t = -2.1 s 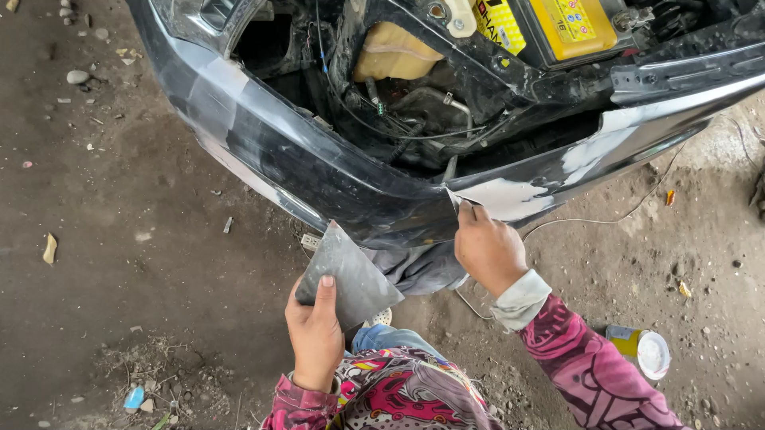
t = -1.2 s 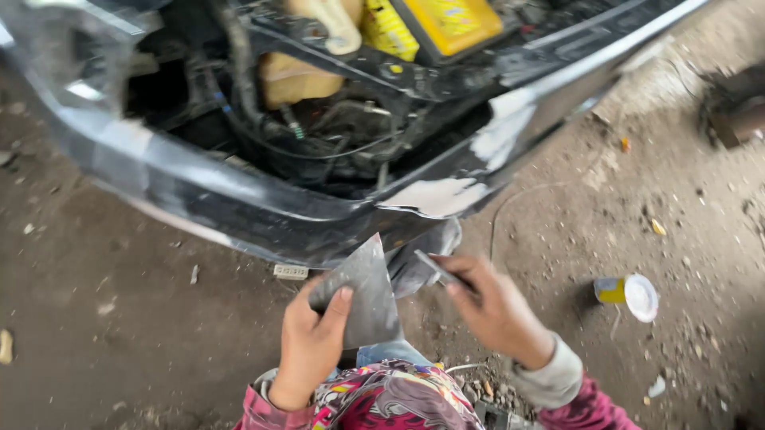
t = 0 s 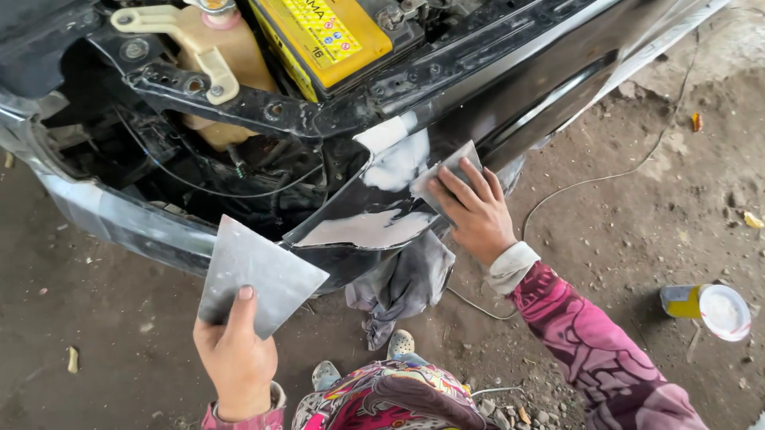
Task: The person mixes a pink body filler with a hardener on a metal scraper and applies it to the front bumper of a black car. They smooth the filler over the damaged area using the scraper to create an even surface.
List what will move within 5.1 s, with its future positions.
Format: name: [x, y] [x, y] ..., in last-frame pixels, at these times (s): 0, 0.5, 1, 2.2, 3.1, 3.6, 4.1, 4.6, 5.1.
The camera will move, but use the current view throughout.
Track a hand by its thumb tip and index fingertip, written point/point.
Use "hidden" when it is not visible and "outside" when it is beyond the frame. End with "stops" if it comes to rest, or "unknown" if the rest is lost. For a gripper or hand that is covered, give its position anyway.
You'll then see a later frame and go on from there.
wide metal scraper blade: [255, 277] [316, 284] [335, 306] [319, 269] [328, 328] [277, 343] [265, 340] [395, 297] outside
metal spreader blade: [445, 177] [373, 289] [363, 347] [458, 162] [465, 165] [470, 167] [452, 238] [450, 369] outside
left hand: [244, 291]/[239, 275] [298, 292]/[301, 277] [320, 313]/[313, 292] [309, 282]/[302, 268] [317, 332]/[314, 313] [265, 354]/[258, 336] [250, 348]/[244, 329] [374, 311]/[368, 273] outside
right hand: [456, 222]/[432, 182] [415, 322]/[376, 286] [371, 375]/[357, 351] [462, 200]/[447, 163] [371, 384]/[342, 358] [474, 210]/[462, 165] [461, 266]/[445, 233] [447, 393]/[455, 354] outside

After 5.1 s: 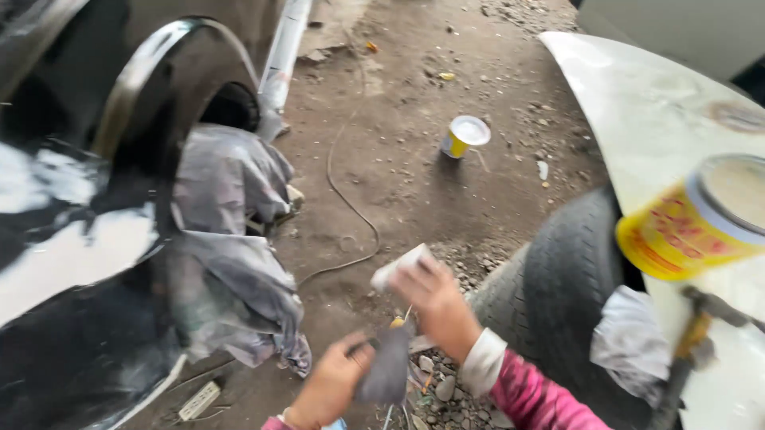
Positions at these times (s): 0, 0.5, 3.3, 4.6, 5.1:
wide metal scraper blade: [385, 364] [480, 332] [495, 223] [559, 270] [580, 150]
metal spreader blade: [402, 269] [538, 361] [567, 222] outside [760, 405]
round metal can lid: [735, 193] [735, 193] hidden outside [752, 301]
left hand: [353, 338]/[364, 327] [462, 331]/[462, 315] [477, 211]/[476, 210] [556, 249]/[557, 237] [562, 142]/[568, 126]
right hand: [416, 303]/[394, 280] [544, 363]/[537, 348] [564, 253]/[574, 232] outside outside

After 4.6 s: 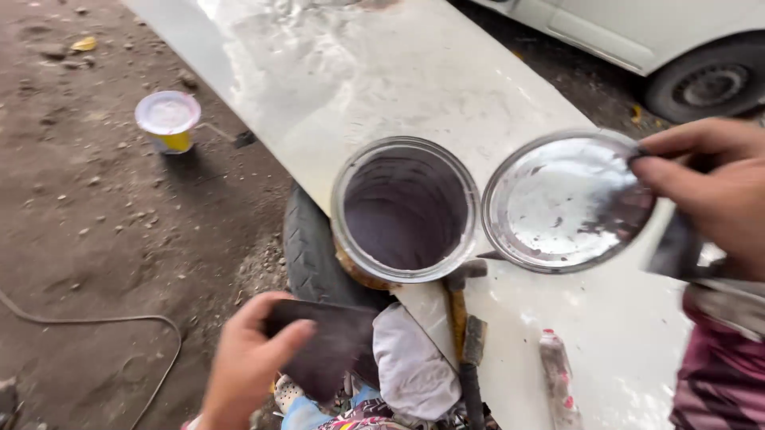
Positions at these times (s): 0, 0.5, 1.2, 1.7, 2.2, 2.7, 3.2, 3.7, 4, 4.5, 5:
wide metal scraper blade: [325, 344] [225, 191] [317, 180] [292, 158] [237, 174] [288, 126] [361, 143] [368, 141] [380, 146] [345, 97] [353, 112]
metal spreader blade: [681, 248] [547, 312] [602, 356] [514, 341] [483, 182] [477, 208] hidden hidden hidden [449, 186] [507, 173]
large yellow body filler can: [403, 215] [403, 215] [396, 262] [396, 286] [387, 208] [408, 220] [385, 217] [382, 206] [398, 206] [409, 206] [409, 206]
round metal can lid: [569, 201] [500, 220] stops
left hand: [306, 320]/[300, 295] [186, 201]/[168, 177] [311, 243]/[313, 208] [274, 201]/[278, 167] [256, 254]/[238, 193] [313, 224]/[288, 161] [372, 220]/[352, 167] [377, 219]/[358, 166] [387, 217]/[369, 169] [318, 101]/[318, 76] [323, 90]/[342, 91]
right hand: [631, 163]/[632, 150] [534, 259]/[539, 258] [630, 354]/[605, 337] [520, 332]/[504, 312] [504, 158]/[473, 143] [508, 219]/[507, 191] [406, 226]/[411, 223] [418, 228]/[418, 227] [425, 240]/[422, 238] [471, 210]/[461, 181] [526, 205]/[528, 179]

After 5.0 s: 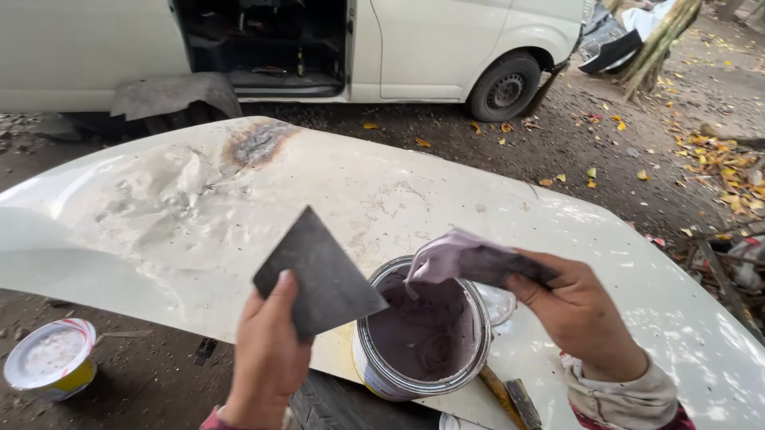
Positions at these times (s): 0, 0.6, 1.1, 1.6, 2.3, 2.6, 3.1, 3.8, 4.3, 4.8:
wide metal scraper blade: [317, 276] [367, 271] [374, 298] [388, 304] outside outside outside outside outside outside
metal spreader blade: [480, 263] [442, 300] [439, 269] [475, 285] [539, 395] [597, 387] outside outside outside outside
left hand: [280, 274]/[295, 262] [352, 273]/[366, 257] [335, 294]/[345, 269] [346, 302]/[361, 281] outside outside outside outside outside outside
right hand: [513, 284]/[499, 259] [460, 329]/[454, 299] [456, 307]/[432, 286] [489, 321]/[491, 258] [567, 417]/[525, 392] [633, 426]/[586, 365] outside outside outside outside

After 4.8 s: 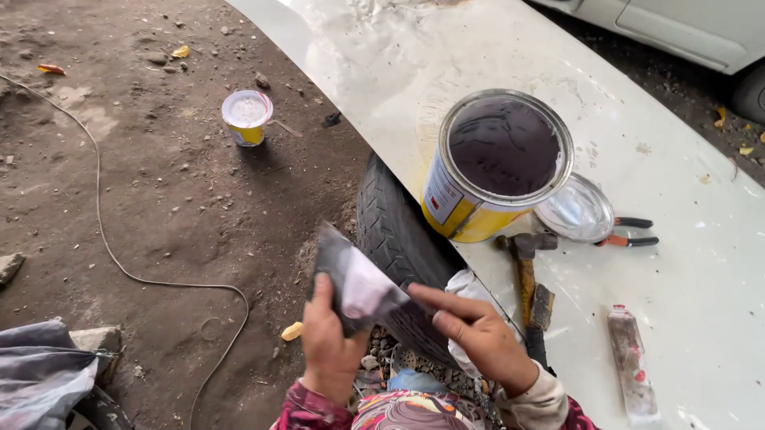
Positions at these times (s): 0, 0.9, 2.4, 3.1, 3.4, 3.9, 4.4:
wide metal scraper blade: [355, 282] [431, 359] [330, 334] [429, 346] [477, 364] [512, 323] [519, 306]
metal spreader blade: [412, 301] [462, 287] [335, 286] [445, 291] [553, 319] [573, 347] [563, 335]
round metal can lid: [576, 208] [576, 208] [504, 157] [513, 156] stops
hardener tube with red tip: [632, 364] [632, 364] [592, 122] [531, 329] [605, 368] [605, 347] [634, 348]
left hand: [325, 276]/[346, 263] [402, 317]/[411, 316] [300, 353]/[311, 342] [402, 332]/[419, 321] [459, 334]/[477, 331] [500, 287]/[503, 291] [519, 299]/[494, 263]
right hand: [442, 314]/[421, 286] [531, 284]/[493, 268] [556, 126]/[574, 97] [510, 336]/[506, 307] [593, 347]/[600, 327] [591, 343]/[588, 321] [625, 329]/[617, 299]

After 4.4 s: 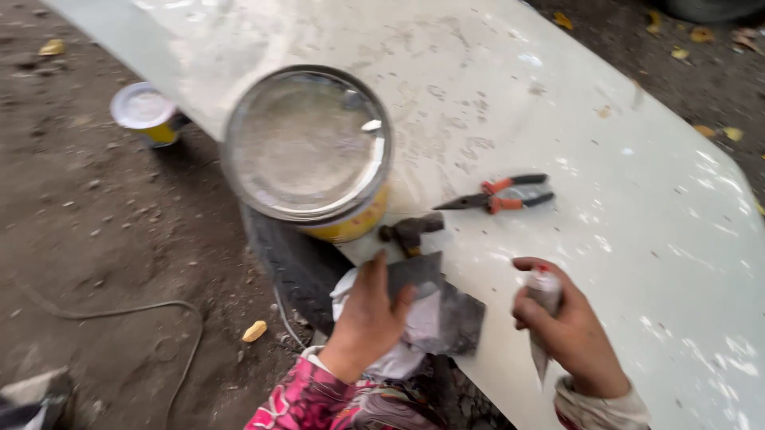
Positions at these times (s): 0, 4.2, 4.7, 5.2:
wide metal scraper blade: [412, 296] [401, 268] stops

